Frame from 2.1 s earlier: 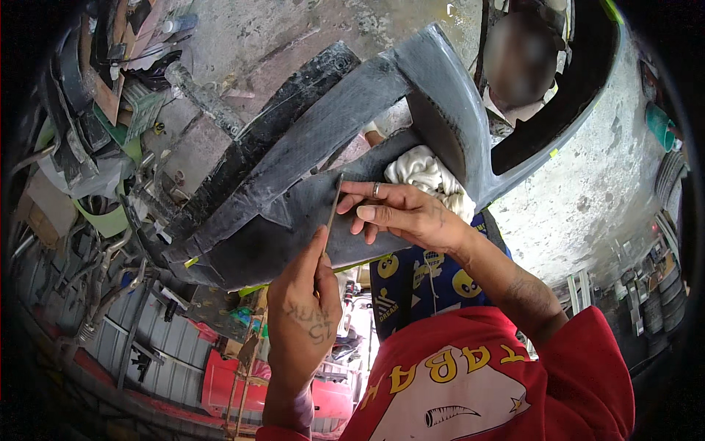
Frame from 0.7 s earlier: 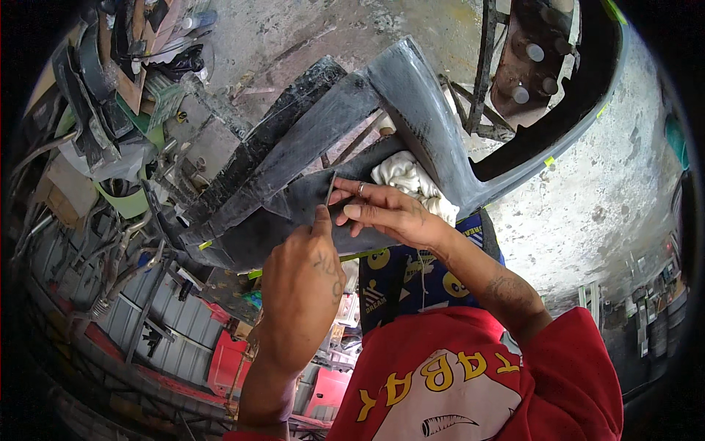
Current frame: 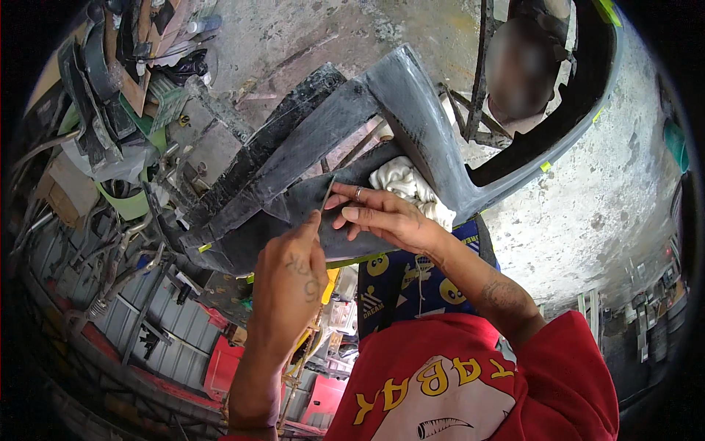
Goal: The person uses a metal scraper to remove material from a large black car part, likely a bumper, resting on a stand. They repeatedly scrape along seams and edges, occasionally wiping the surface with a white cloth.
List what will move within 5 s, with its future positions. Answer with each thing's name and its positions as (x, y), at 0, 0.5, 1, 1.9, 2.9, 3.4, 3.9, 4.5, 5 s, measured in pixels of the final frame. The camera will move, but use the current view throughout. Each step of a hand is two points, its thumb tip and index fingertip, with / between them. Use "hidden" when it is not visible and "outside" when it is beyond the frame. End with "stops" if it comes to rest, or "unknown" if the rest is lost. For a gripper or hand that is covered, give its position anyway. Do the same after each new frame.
thin metal scraper: (326, 196) (326, 198) (325, 200) (320, 195) (319, 189) (309, 194) (312, 193) (293, 185) (305, 202)
left hand: (311, 246)/(315, 214) (314, 248)/(312, 217) (314, 247)/(315, 218) (293, 233)/(302, 207) (280, 215)/(290, 197) (277, 220)/(287, 201) (283, 218)/(292, 200) (267, 217)/(274, 199) (278, 230)/(285, 211)
right hand: (350, 212)/(329, 193) (349, 213)/(328, 199) (350, 212)/(328, 201) (352, 214)/(348, 169) (352, 216)/(352, 176) (351, 218)/(347, 179) (356, 215)/(351, 170) (354, 216)/(348, 175) (330, 222)/(335, 178)

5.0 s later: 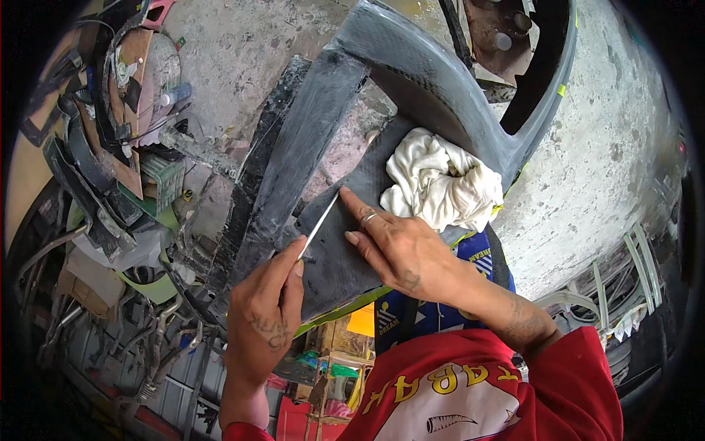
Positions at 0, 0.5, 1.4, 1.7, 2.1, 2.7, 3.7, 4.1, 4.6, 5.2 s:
thin metal scraper: (318, 225) (315, 220) (324, 210) (325, 200) (327, 197) (310, 214) (292, 303) (309, 342) (380, 388) (378, 391)
white cloth: (443, 181) (443, 181) (443, 181) (443, 181) (443, 181) (443, 181) (411, 156) (380, 208) (394, 122) (377, 54)
left hand: (296, 267)/(299, 243) (288, 268)/(296, 237) (292, 265)/(307, 228) (275, 259)/(301, 214) (268, 259)/(305, 206) (278, 258)/(290, 234) (282, 344)/(280, 324) (311, 383)/(301, 362) (389, 414)/(377, 399) (388, 409)/(380, 398)
right hand: (355, 240)/(345, 186) (351, 247)/(341, 193) (353, 241)/(343, 192) (365, 252)/(345, 191) (347, 238)/(341, 186) (349, 245)/(343, 189) (399, 200)/(382, 172) (401, 253)/(391, 237) (431, 144)/(400, 112) (414, 79)/(372, 65)

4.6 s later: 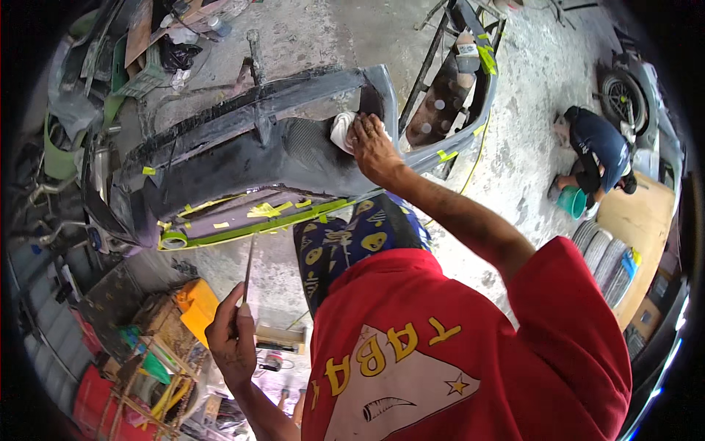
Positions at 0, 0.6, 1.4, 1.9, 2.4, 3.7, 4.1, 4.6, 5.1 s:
thin metal scraper: (248, 271) (229, 307) (215, 288) (255, 292) (280, 303) (211, 238) (182, 230) (171, 217) (164, 237)
white cloth: (346, 130) (365, 95) (358, 130) (352, 120) (361, 151) (257, 143) (221, 159) (308, 99) (281, 123)
left hand: (240, 311)/(238, 286) (228, 337)/(225, 320) (217, 320)/(214, 303) (259, 324)/(255, 308) (288, 328)/(280, 314) (208, 265)/(208, 248) (180, 258)/(181, 244) (169, 245)/(170, 231) (164, 264)/(163, 250)
right hand: (357, 149)/(353, 126) (372, 112)/(361, 95) (367, 146)/(367, 122) (356, 129)/(348, 119) (353, 142)/(346, 133) (267, 164)/(268, 147) (228, 182)/(222, 165) (317, 116)/(315, 95) (296, 135)/(302, 114)

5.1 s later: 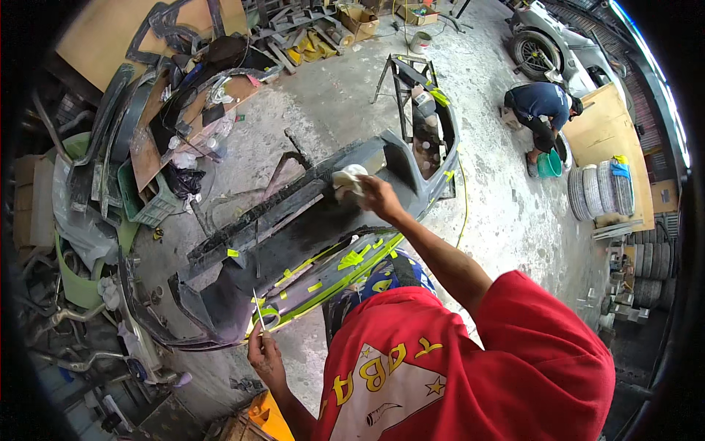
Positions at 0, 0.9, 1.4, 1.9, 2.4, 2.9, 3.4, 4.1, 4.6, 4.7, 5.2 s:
thin metal scraper: (259, 310) (270, 281) (301, 278) (328, 265) (296, 318) (283, 296) (374, 208) (399, 188) (430, 209) (428, 214) (392, 190)
white cloth: (348, 183) (378, 167) (422, 199) (420, 187) (336, 217) (292, 226) (306, 237) stops
left hand: (265, 335)/(260, 324) (272, 311)/(270, 298) (308, 308)/(303, 295) (337, 296)/(328, 284) (316, 346)/(303, 336) (290, 327)/(284, 316) (365, 233)/(364, 224) (408, 206)/(397, 194) (435, 230)/(428, 218) (433, 236)/(425, 225) (404, 208)/(395, 200)
right hand: (358, 192)/(356, 177) (388, 185)/(389, 177) (437, 210)/(437, 209) (417, 207)/(413, 195) (350, 233)/(335, 224) (307, 248)/(297, 244) (431, 230)/(428, 221) (418, 149)/(402, 161) (424, 155)/(409, 161) (422, 153)/(409, 160) (416, 163)/(403, 161)

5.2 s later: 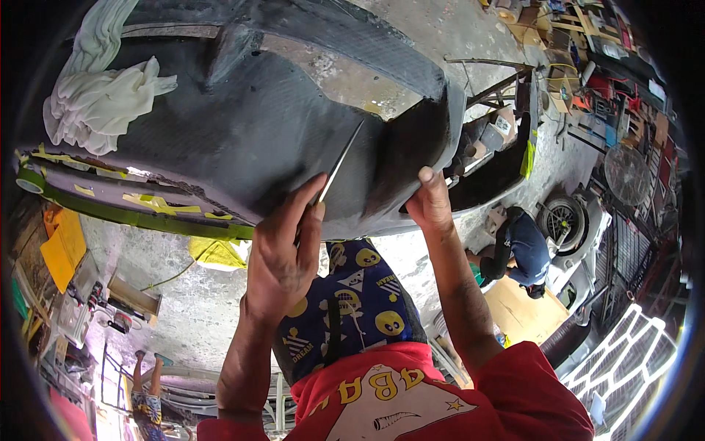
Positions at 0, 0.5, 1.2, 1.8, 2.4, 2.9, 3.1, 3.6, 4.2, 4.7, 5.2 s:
thin metal scraper: (340, 161) (366, 154) (368, 190) (410, 149) (422, 139) (422, 134) stops
left hand: (318, 212)/(324, 181) (345, 197)/(350, 169) (352, 239)/(350, 211) (390, 196)/(394, 165) (406, 184)/(408, 158) (402, 180)/(406, 155) (405, 185)/(406, 163) (406, 187)/(405, 164) (408, 189)/(407, 167) (416, 190)/(417, 166) (413, 185)/(415, 159)
right hand: (422, 170)/(407, 138) (418, 167)/(399, 140) (418, 170)/(409, 136) (416, 173)/(404, 140) (413, 170)/(405, 140) (407, 166)/(401, 138) (407, 166)/(399, 141) (408, 167)/(399, 148) (409, 167)/(399, 142) (418, 171)/(402, 146) (417, 169)/(401, 143)

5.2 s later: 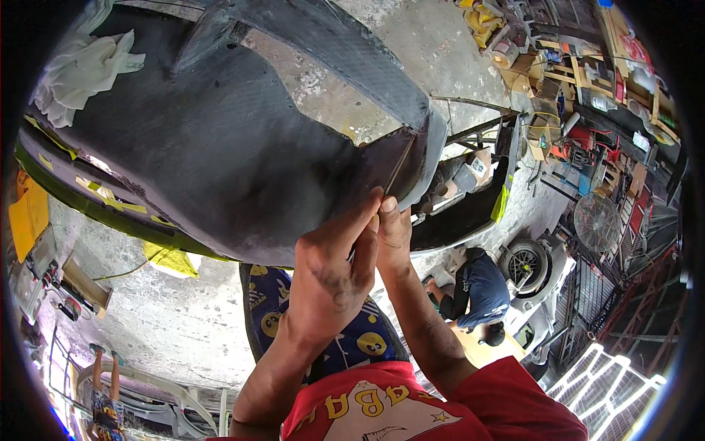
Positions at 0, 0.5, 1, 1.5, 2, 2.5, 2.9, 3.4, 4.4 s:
thin metal scraper: (399, 166) (399, 167) (398, 168) (398, 168) (399, 169) (399, 170) (398, 164) (383, 170) (366, 165)
left hand: (375, 219)/(382, 191) (375, 219)/(381, 194) (376, 221)/(380, 194) (395, 217)/(388, 203) (384, 241)/(385, 204) (376, 230)/(385, 197) (369, 221)/(376, 187) (356, 226)/(365, 195) (337, 217)/(345, 179)
right hand: (382, 202)/(371, 172) (382, 199)/(373, 168) (382, 200)/(375, 169) (410, 203)/(386, 199) (405, 207)/(389, 183) (386, 208)/(377, 168) (378, 205)/(373, 174) (375, 202)/(375, 171) (365, 201)/(377, 166)

